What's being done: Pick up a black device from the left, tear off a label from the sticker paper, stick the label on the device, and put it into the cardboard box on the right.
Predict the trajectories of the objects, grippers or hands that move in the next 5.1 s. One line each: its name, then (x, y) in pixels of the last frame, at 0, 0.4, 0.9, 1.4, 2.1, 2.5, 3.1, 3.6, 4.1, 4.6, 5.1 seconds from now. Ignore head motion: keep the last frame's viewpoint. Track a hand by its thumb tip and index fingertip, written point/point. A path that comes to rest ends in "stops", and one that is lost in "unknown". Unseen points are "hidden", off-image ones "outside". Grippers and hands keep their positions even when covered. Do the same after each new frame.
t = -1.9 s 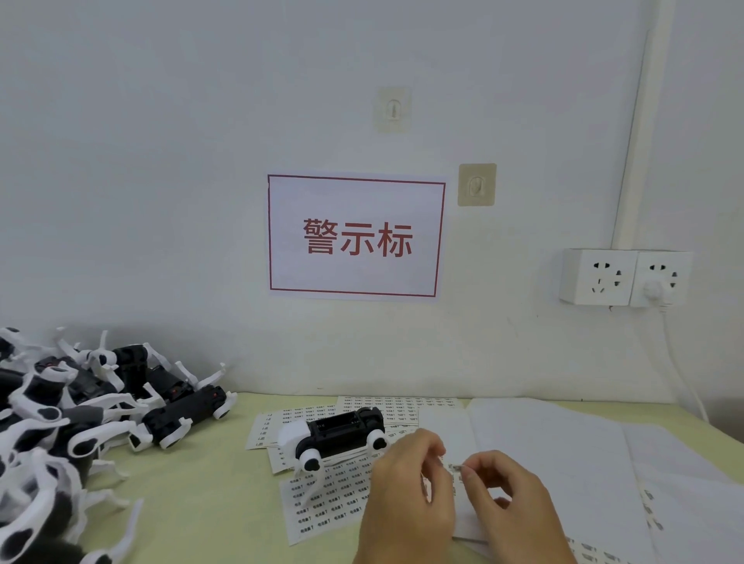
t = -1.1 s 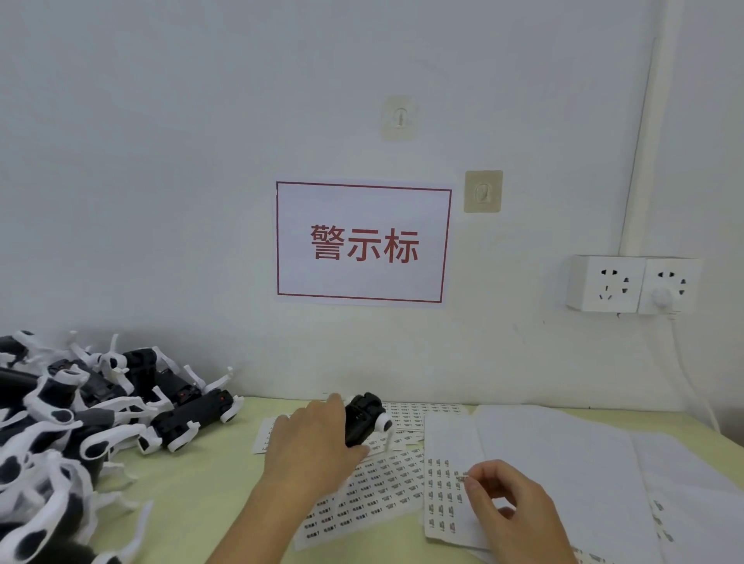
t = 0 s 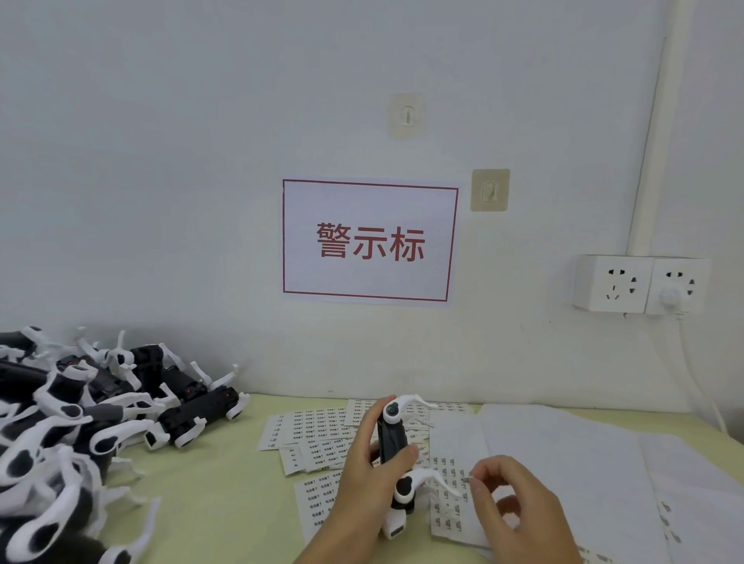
small white label: (467, 479) (442, 447) (405, 422) (410, 437) (407, 441) (406, 437) (408, 438) (406, 437) (405, 437) hidden hidden
right hand: (472, 491)/(470, 496) (437, 443)/(445, 454) (401, 422)/(408, 428) (407, 429)/(415, 440) (406, 429)/(411, 441) (404, 426)/(411, 438) (406, 427)/(408, 435) (403, 424)/(405, 430) (400, 424)/(404, 426) (399, 417)/(403, 415) (400, 413)/(403, 413)

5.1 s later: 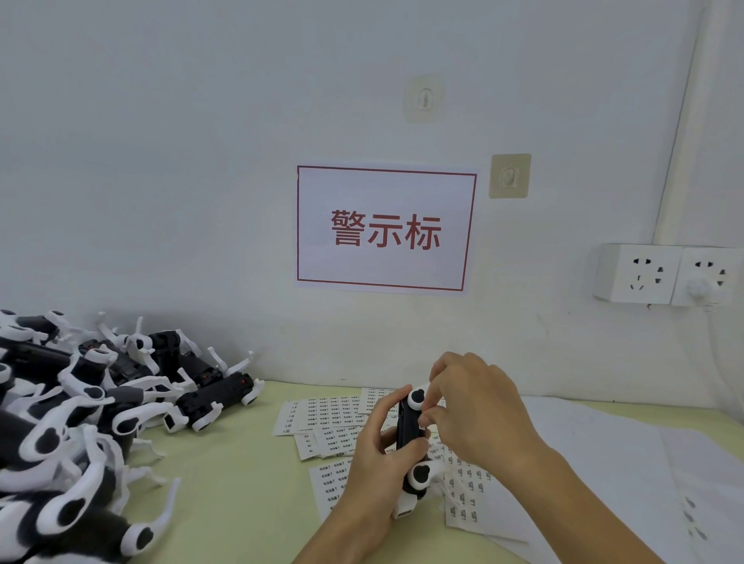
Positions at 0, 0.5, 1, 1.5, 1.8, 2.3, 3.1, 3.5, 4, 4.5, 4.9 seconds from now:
black and white robot dog toy: (412, 448) (411, 447) (403, 443) (402, 447) (403, 452) (403, 451) (402, 451) (405, 451) (417, 421) (409, 410) (437, 428)
small white label: hidden hidden hidden (403, 420) hidden hidden (403, 423) (410, 417) (418, 410) (425, 404) (454, 437)
left hand: (430, 450)/(418, 390) (431, 451)/(420, 389) (422, 424)/(409, 387) (402, 416)/(402, 389) (407, 417)/(405, 393) (422, 423)/(406, 394) (405, 424)/(407, 394) (413, 429)/(413, 395) (407, 415)/(406, 400) (377, 398)/(374, 403) (406, 410)/(399, 395)
right hand: (416, 401)/(418, 402) (416, 401)/(420, 399) (405, 408)/(426, 389) (413, 409)/(421, 386) (414, 398)/(422, 388) (418, 391)/(423, 388) (417, 388)/(421, 390) (413, 371)/(411, 364) (446, 357)/(422, 373) (449, 383)/(439, 381) (449, 437)/(467, 424)

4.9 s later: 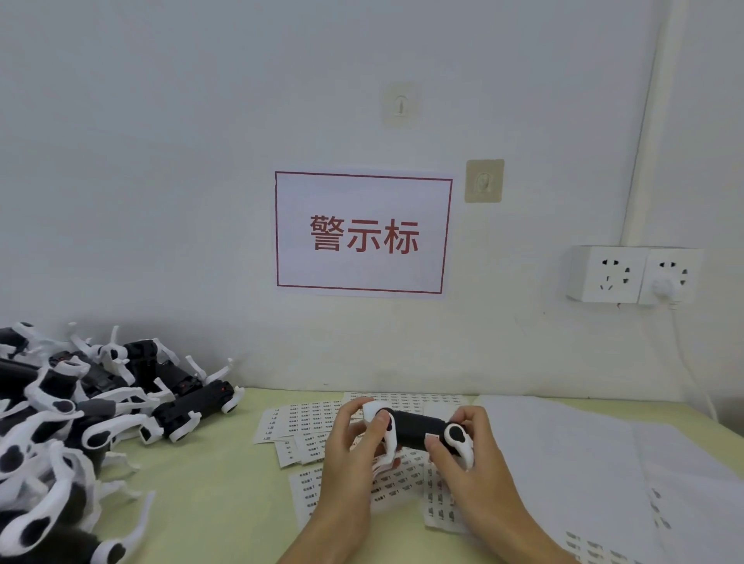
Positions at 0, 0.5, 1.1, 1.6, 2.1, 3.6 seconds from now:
black and white robot dog toy: (415, 430) (407, 428) (419, 424) (405, 418) (498, 429) outside
small white label: (431, 438) (416, 431) (437, 420) (418, 422) (513, 417) hidden
left hand: (384, 413)/(377, 399) (369, 411)/(380, 402) (373, 412)/(381, 402) (360, 411)/(370, 396) (443, 433)/(446, 432) (726, 510)/(708, 477)
right hand: (426, 439)/(444, 426) (428, 450)/(435, 408) (464, 415)/(444, 407) (432, 429)/(428, 404) (522, 419)/(516, 421) outside

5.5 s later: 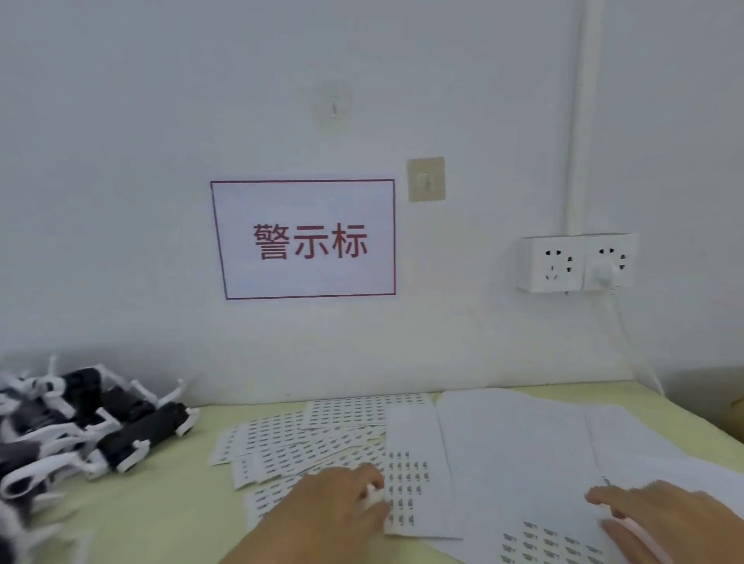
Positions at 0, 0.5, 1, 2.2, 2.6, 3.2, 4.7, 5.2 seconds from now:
black and white robot dog toy: (143, 435) hidden hidden hidden hidden hidden (319, 428) (319, 430)

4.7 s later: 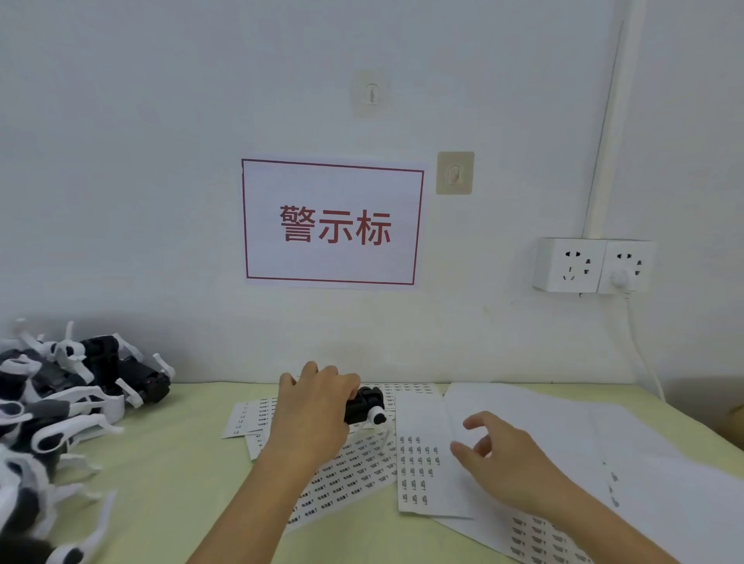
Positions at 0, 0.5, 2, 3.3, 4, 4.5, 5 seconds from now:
partly used sticker sheet: (429, 456) (428, 454) (441, 446) stops
left hand: (342, 408)/(351, 392) (357, 407)/(348, 373) (436, 434)/(444, 424) (439, 431)/(441, 431) (436, 433)/(440, 439) (438, 432)/(441, 436) (428, 424)/(436, 437)
right hand: (449, 438)/(460, 420) (419, 467)/(460, 426) (443, 434)/(438, 446) (444, 440)/(443, 457) stops

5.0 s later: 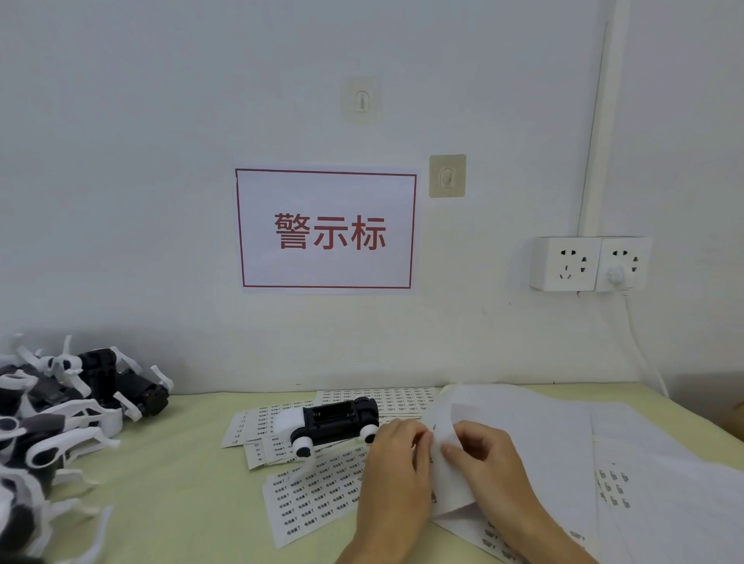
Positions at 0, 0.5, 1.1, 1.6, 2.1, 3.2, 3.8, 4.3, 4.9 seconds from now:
black and white robot dog toy: (330, 422) (330, 422) (330, 422) (330, 422) (330, 422) (330, 422) (358, 405) (377, 436) (379, 436)
small white label: hidden hidden hidden (428, 424) (430, 428) hidden (442, 433) (438, 424) (420, 391)
left hand: (427, 427)/(435, 441) (414, 418)/(424, 430) (418, 420)/(433, 422) (417, 427)/(432, 430) (423, 426)/(428, 439) (344, 407)/(368, 364) (382, 392)/(358, 362) (398, 421)/(373, 391) (403, 428)/(385, 379)
right hand: (442, 445)/(447, 466) (464, 425)/(454, 408) (435, 457)/(401, 418) (451, 449)/(429, 435) (437, 436)/(432, 437) (446, 436)/(444, 448) (452, 433)/(443, 449) (462, 435)/(438, 436) (418, 403)/(424, 403)

